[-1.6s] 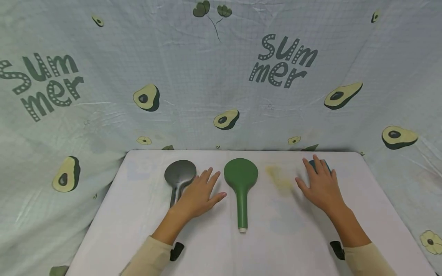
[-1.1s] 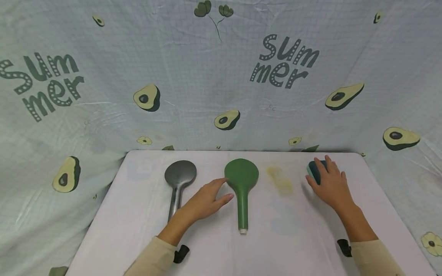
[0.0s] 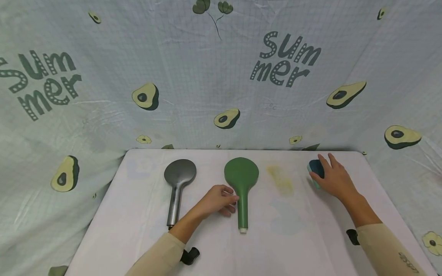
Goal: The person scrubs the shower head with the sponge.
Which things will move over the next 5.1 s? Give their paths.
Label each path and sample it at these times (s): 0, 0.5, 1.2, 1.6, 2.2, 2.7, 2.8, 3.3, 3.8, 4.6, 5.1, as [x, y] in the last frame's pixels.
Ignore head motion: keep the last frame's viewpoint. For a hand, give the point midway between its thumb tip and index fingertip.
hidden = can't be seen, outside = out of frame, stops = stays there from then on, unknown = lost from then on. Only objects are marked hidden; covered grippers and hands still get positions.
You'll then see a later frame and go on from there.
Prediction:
green shower head: [242, 185] [242, 185] [239, 184] [240, 181] [233, 169] [229, 162] [228, 161] [227, 156] [227, 152] [232, 149] [239, 137]
blue and mint sponge: [316, 169] [316, 169] [316, 169] [316, 170] [316, 170] [315, 170] [315, 169] [309, 162] [298, 155] [270, 149] [239, 159]
left hand: [233, 196] [240, 200] [238, 198] [240, 193] [233, 183] [229, 178] [229, 177] [226, 175] [225, 173] [230, 172] [236, 170]
right hand: [312, 165] [310, 167] [310, 168] [310, 168] [310, 169] [311, 167] [311, 166] [303, 160] [291, 154] [265, 152] [237, 169]

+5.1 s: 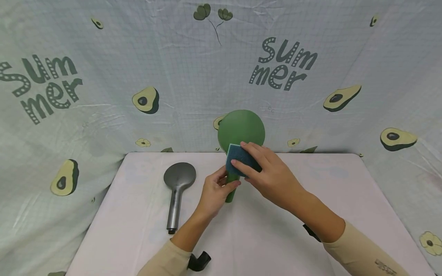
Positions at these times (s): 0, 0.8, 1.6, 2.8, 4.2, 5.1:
green shower head: [239, 140] [243, 155] [239, 138] [237, 139] [230, 150] [231, 154]
blue and mint sponge: [242, 160] [255, 112] [233, 158] [237, 159] [258, 125] [252, 130]
left hand: [235, 172] [236, 175] [234, 175] [229, 172] [228, 167] [232, 172]
right hand: [238, 171] [247, 122] [230, 165] [233, 168] [252, 133] [246, 138]

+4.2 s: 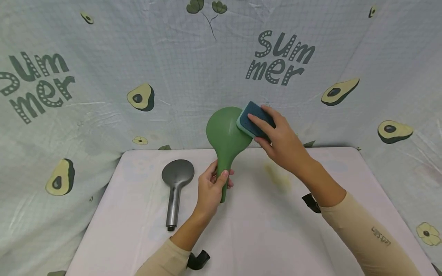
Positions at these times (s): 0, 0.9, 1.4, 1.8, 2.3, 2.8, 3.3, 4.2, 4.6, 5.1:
green shower head: [227, 147] [228, 151] [231, 154] [234, 137] [242, 152] [240, 157] [237, 167] [241, 142] [245, 158] [243, 137]
blue and mint sponge: [255, 121] [248, 127] [247, 130] [230, 157] [255, 114] [244, 133] [237, 149] [236, 162] [254, 116] [232, 159]
left hand: [225, 164] [229, 169] [232, 169] [232, 172] [239, 174] [242, 179] [238, 174] [240, 180] [245, 181] [241, 177]
right hand: [249, 130] [243, 135] [240, 140] [227, 164] [248, 123] [240, 145] [234, 158] [233, 171] [246, 129] [229, 168]

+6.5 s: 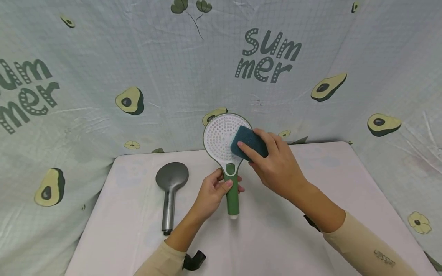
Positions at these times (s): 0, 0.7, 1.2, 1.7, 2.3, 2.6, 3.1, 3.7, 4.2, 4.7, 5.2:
green shower head: [227, 154] [221, 149] [225, 153] [221, 144] [224, 156] [221, 153] [219, 153] [222, 155] [225, 154] [225, 163] [231, 158]
blue and mint sponge: [248, 143] [238, 156] [247, 143] [236, 164] [245, 135] [250, 134] [251, 143] [256, 137] [263, 140] [244, 147] [272, 135]
left hand: [232, 176] [230, 172] [233, 175] [233, 173] [232, 176] [227, 170] [224, 170] [217, 170] stops
right hand: [242, 153] [233, 167] [243, 154] [235, 173] [241, 147] [247, 140] [252, 146] [256, 142] [263, 141] [240, 160] [267, 139]

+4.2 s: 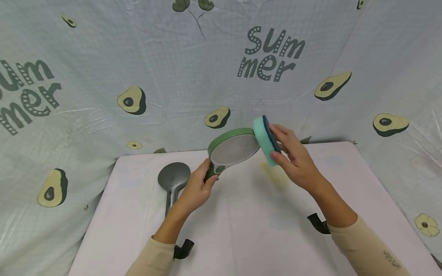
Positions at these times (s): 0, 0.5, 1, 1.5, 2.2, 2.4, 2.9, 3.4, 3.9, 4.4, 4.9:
green shower head: [228, 154] [228, 163] [233, 158] [234, 157] [251, 138] [247, 141] [251, 126] [239, 139] [227, 150] [219, 153] [226, 160]
blue and mint sponge: [267, 140] [248, 147] [275, 135] [266, 132] [242, 156] [237, 161] [247, 146] [236, 162] [261, 147] [273, 146] [264, 154]
left hand: [216, 167] [219, 169] [219, 168] [221, 167] [224, 170] [225, 169] [225, 165] [220, 162] [220, 162] [213, 160] [218, 159]
right hand: [267, 141] [243, 160] [270, 139] [257, 146] [235, 167] [232, 172] [239, 156] [231, 172] [255, 160] [266, 158] [258, 165]

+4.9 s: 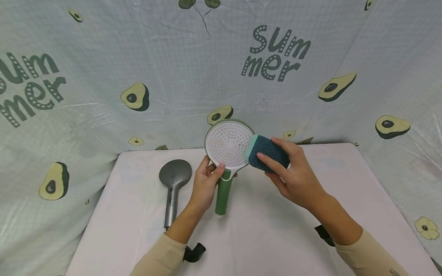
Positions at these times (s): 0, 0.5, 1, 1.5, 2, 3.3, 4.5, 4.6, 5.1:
green shower head: [228, 159] [226, 155] [224, 148] [219, 135] [225, 139] [224, 140] [225, 139] [224, 139] [218, 137]
blue and mint sponge: [267, 153] [249, 157] [237, 176] [238, 191] [245, 146] [243, 190] [238, 176] [237, 169] [243, 198]
left hand: [220, 158] [217, 152] [214, 143] [209, 132] [217, 135] [215, 134] [222, 138] [222, 138] [214, 134]
right hand: [260, 164] [244, 167] [234, 185] [234, 198] [239, 157] [242, 196] [240, 185] [238, 179] [244, 204]

